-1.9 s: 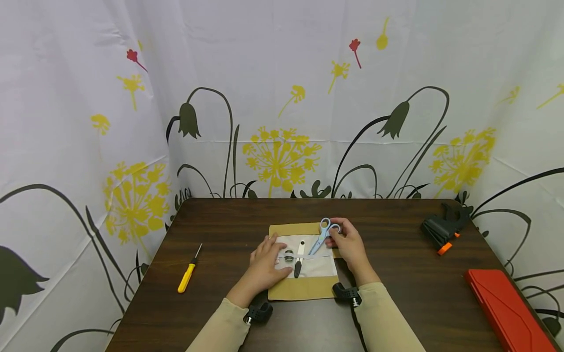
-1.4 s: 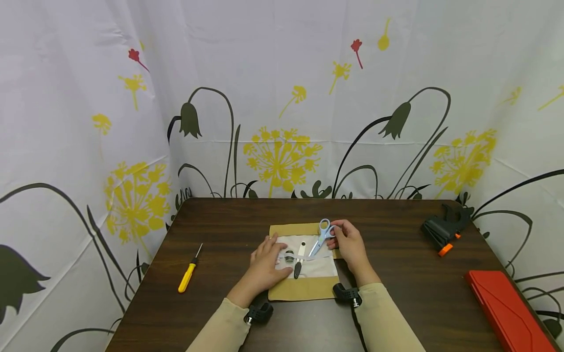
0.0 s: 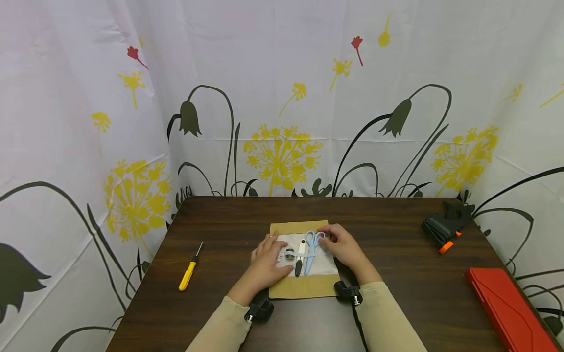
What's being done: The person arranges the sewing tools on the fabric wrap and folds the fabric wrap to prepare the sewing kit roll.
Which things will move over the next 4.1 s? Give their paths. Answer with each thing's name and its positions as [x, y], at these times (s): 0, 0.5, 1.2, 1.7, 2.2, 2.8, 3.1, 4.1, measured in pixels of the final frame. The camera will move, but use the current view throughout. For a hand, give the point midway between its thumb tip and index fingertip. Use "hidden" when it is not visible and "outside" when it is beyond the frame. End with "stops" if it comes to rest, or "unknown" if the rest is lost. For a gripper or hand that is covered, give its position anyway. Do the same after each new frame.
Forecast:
light blue scissors: [312, 250] [311, 250] [309, 249] [291, 231] [288, 227] [286, 227] [287, 226] [283, 229]
tan fabric wrap with white lining: [304, 259] [304, 259] [302, 258] [285, 242] [289, 240] [293, 237] [292, 233] [293, 232]
left hand: [280, 254] [278, 255] [275, 253] [259, 243] [260, 253] [261, 262] [259, 255] [251, 244]
right hand: [307, 235] [303, 239] [307, 236] [302, 245] [305, 240] [303, 248] [305, 245] [309, 236]

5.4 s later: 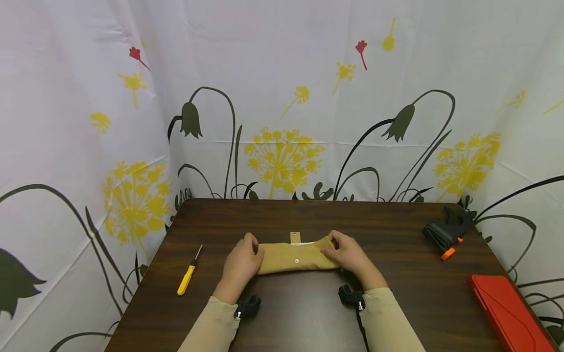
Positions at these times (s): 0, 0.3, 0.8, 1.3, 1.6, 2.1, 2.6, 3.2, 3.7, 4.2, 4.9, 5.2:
tan fabric wrap with white lining: [296, 256] [297, 255] [299, 253] [305, 266] [306, 266] [306, 267] [306, 269] [306, 266] [305, 267] [303, 266] [302, 265] [302, 255]
left hand: [253, 246] [280, 256] [281, 257] [287, 265] [287, 265] [289, 268] [292, 270] [291, 267] [291, 266] [289, 264] [288, 262] [281, 254]
right hand: [313, 247] [312, 246] [329, 221] [305, 232] [300, 236] [293, 248] [295, 255] [295, 259] [293, 264] [289, 265] [290, 264] [293, 254]

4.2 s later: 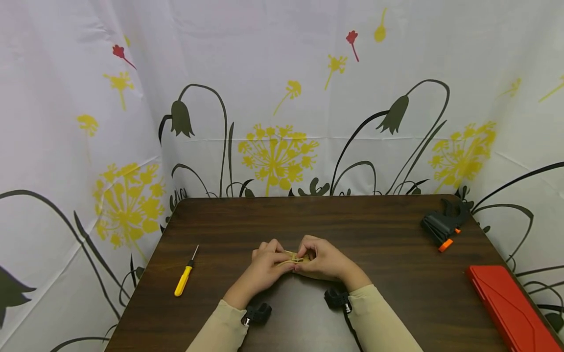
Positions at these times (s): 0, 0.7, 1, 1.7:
tan fabric wrap with white lining: [300, 263] [299, 262] [299, 252] [308, 236]
left hand: [286, 262] [285, 260] [278, 252] [267, 245]
right hand: [286, 263] [287, 261] [290, 251] [311, 239]

